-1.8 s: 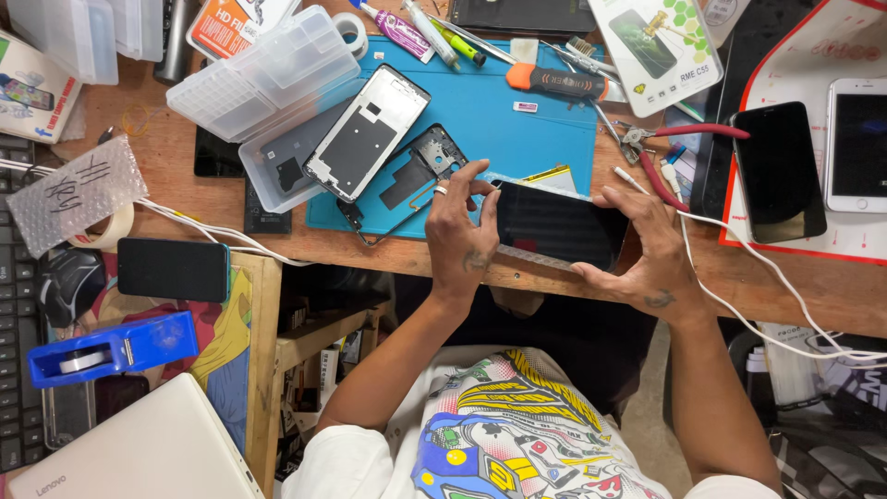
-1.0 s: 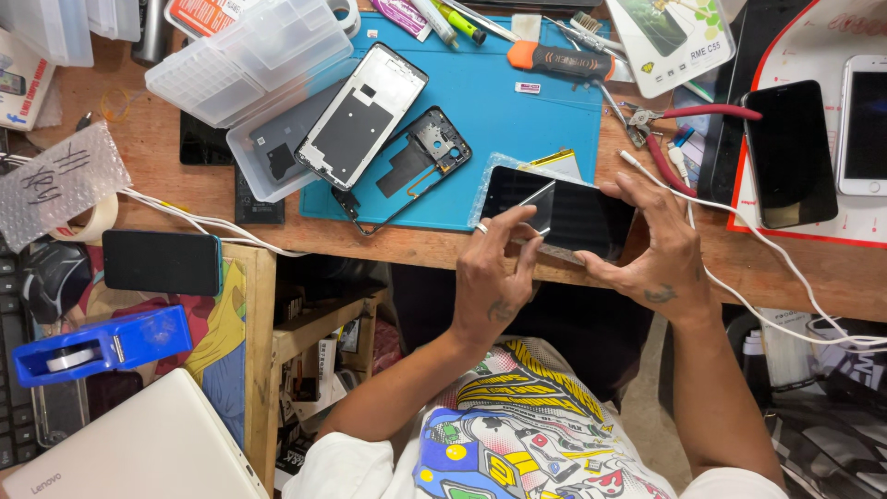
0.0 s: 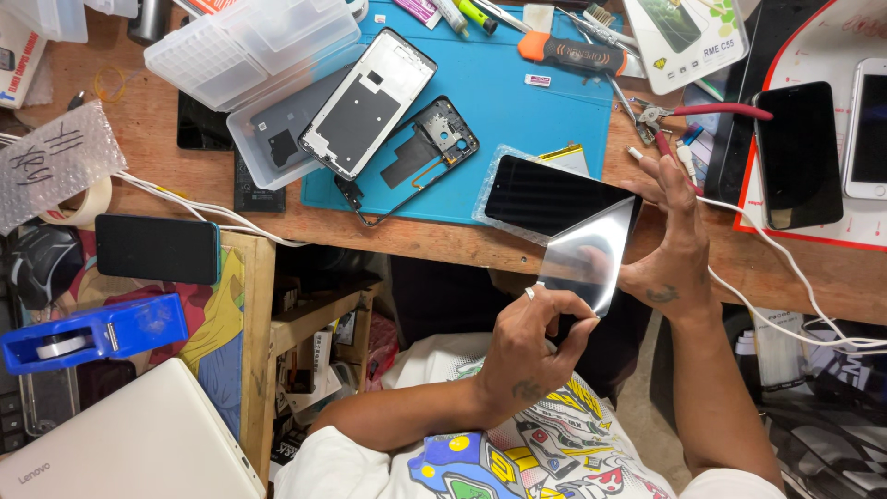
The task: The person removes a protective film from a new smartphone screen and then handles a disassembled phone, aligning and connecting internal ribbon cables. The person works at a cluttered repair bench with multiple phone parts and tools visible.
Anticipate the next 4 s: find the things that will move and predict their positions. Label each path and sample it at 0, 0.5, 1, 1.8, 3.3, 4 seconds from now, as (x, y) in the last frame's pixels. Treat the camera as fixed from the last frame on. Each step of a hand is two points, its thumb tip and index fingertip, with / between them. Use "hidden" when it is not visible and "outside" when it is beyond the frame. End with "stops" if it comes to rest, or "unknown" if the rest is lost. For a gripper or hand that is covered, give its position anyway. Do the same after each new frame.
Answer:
clear protective film: (586, 259) (601, 279) (604, 287) (624, 315) outside hidden
left hand: (597, 323)/(580, 313) (601, 347)/(583, 334) (604, 350)/(587, 335) (627, 397)/(608, 379) (673, 378)/(675, 352) (560, 341)/(560, 325)
right hand: (577, 256)/(668, 161) (583, 261)/(682, 160) (598, 275)/(680, 168) (604, 276)/(649, 184) outside (697, 177)/(728, 138)

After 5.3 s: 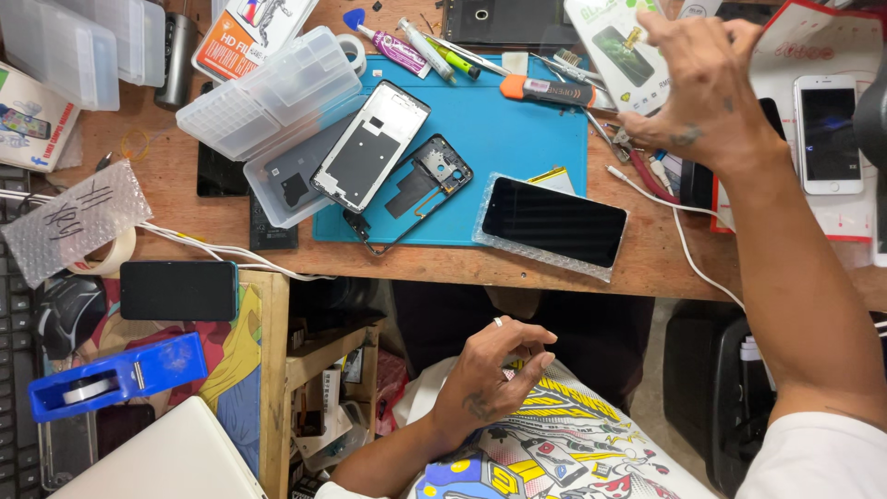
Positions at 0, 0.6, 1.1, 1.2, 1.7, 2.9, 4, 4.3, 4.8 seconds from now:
tempered glass screen protector: hidden (707, 341) (614, 389) (593, 374) (551, 340) (606, 339) outside outside (880, 345)
clear backing film with white tab: hidden (700, 338) (613, 389) (592, 374) (551, 339) (607, 319) (789, 317) (764, 185) (758, 151)
white and green screen protector package: (624, 50) (639, 63) stops
left hand: (550, 358)/(549, 337) (583, 378)/(574, 346) (563, 381)/(566, 370) (549, 362)/(550, 351) (498, 313)/(499, 311) (592, 291)/(599, 296) (719, 263)/(697, 267) (756, 143)/(733, 144) (694, 32)/(699, 10)
right hand: (626, 119)/(646, 26) (744, 389)/(750, 289) (665, 393)/(610, 356) (647, 376)/(607, 353) (592, 383)/(606, 312) (593, 384)/(609, 314) outside outside (791, 354)/(867, 290)

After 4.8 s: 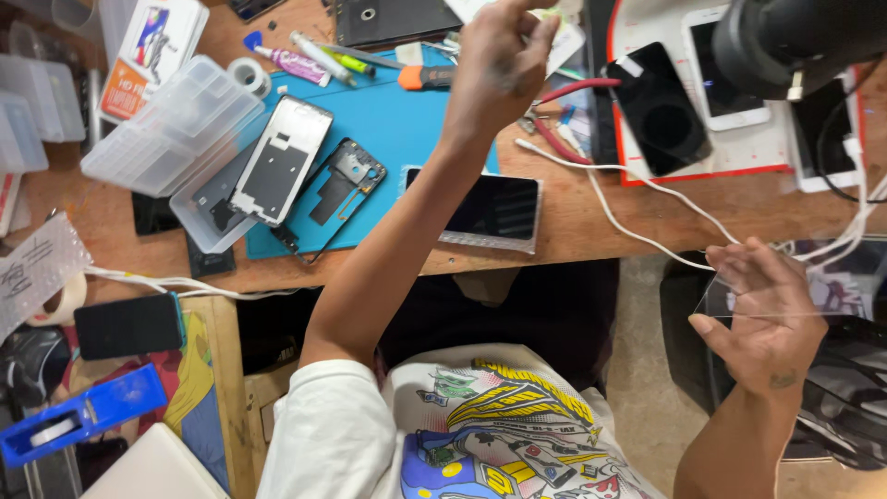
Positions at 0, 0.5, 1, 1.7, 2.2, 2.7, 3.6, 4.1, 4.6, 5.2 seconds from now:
tempered glass screen protector: (769, 295) (582, 228) (485, 215) (471, 213) (460, 211) (460, 211) (459, 210) (458, 210) (458, 209) (470, 213)
left hand: (550, 21)/outside (369, 246)/(364, 226) (387, 250)/(368, 214) (400, 245)/(365, 203) (398, 246)/(366, 204) (396, 246)/(367, 205) (396, 247)/(368, 206) (395, 247)/(368, 206) (395, 248)/(367, 205) (384, 238)/(369, 206)
right hand: (694, 315)/(753, 243) (593, 272)/(636, 191) (540, 250)/(555, 165) (521, 251)/(526, 169) (521, 252)/(525, 169) (522, 256)/(527, 173) (517, 254)/(524, 173) stops

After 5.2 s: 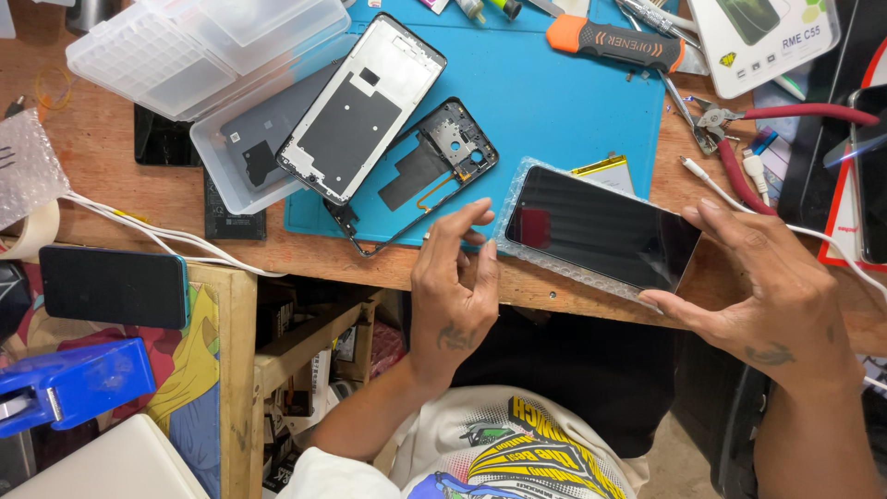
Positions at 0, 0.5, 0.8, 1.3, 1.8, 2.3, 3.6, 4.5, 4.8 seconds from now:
left hand: (492, 246)/(487, 202) (513, 236)/(518, 207) (511, 235)/(518, 207) (501, 232)/(521, 206) (507, 232)/(523, 208) (516, 229)/(525, 205) (525, 218)/(523, 204) (522, 227)/(521, 211) (522, 228)/(521, 212)

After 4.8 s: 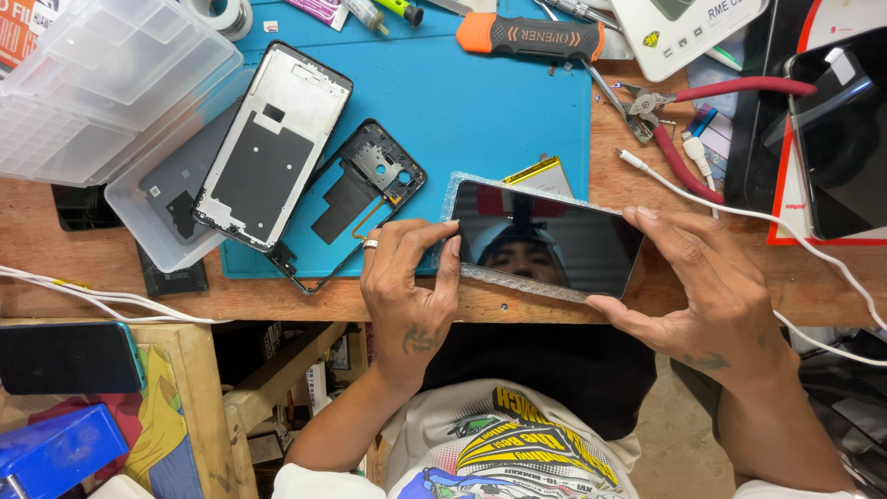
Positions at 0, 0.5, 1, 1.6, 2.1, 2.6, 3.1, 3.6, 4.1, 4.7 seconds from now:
left hand: (456, 243)/(451, 228) (456, 243)/(451, 228) (456, 242)/(451, 227) (455, 243)/(450, 228) (441, 235)/(441, 217) (419, 243)/(426, 225) (409, 253)/(413, 239) (417, 251)/(420, 237) stops
right hand: (595, 301)/(644, 212) (594, 304)/(645, 214) (596, 302)/(645, 214) (598, 304)/(649, 210) (616, 308)/(687, 212) (682, 298)/(710, 220) (725, 255)/(712, 211) (685, 239)/(693, 207) (688, 237)/(700, 203) (684, 233)/(703, 201)

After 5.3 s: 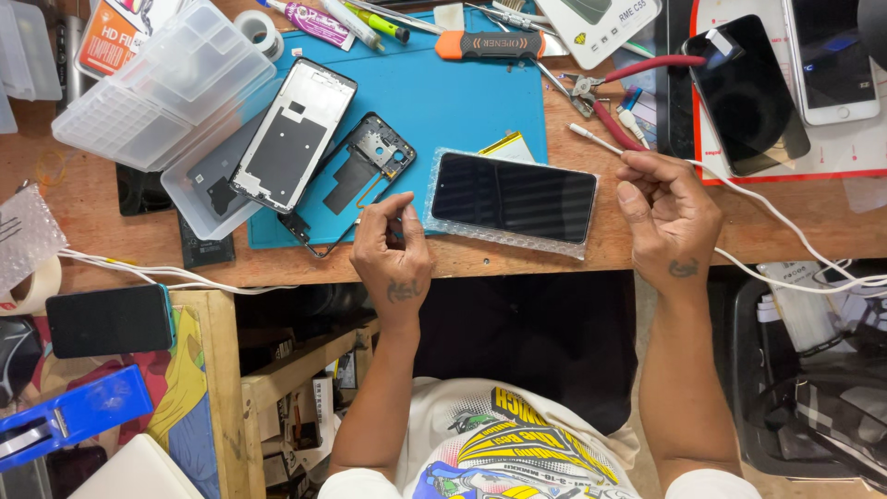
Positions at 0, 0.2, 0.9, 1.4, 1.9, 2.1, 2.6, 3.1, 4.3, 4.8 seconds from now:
black smartphone screen: (514, 198) (514, 198) (514, 198) (514, 198) (514, 198) (510, 200) (509, 199) (510, 198) (498, 196) (520, 175)
tempered glass screen protector: (514, 198) (514, 198) (514, 198) (514, 198) (514, 198) (510, 199) (509, 199) (511, 198) (499, 195) (521, 174)
left hand: (410, 206)/(413, 196) (409, 205)/(413, 195) (423, 204)/(419, 187) (425, 205)/(419, 187) (435, 206)/(425, 192) (437, 208)/(429, 198) (436, 208)/(429, 199) (436, 207)/(428, 199) (418, 209)/(425, 200) (434, 199)/(433, 180)
right hand: (621, 187)/(632, 159) (618, 185)/(630, 155) (616, 187)/(606, 163) (613, 190)/(603, 163) (592, 192)/(595, 164) (588, 193)/(594, 165) (588, 192)/(596, 166) (592, 186)/(598, 165) (512, 244)/(521, 158) (519, 224)/(565, 150)

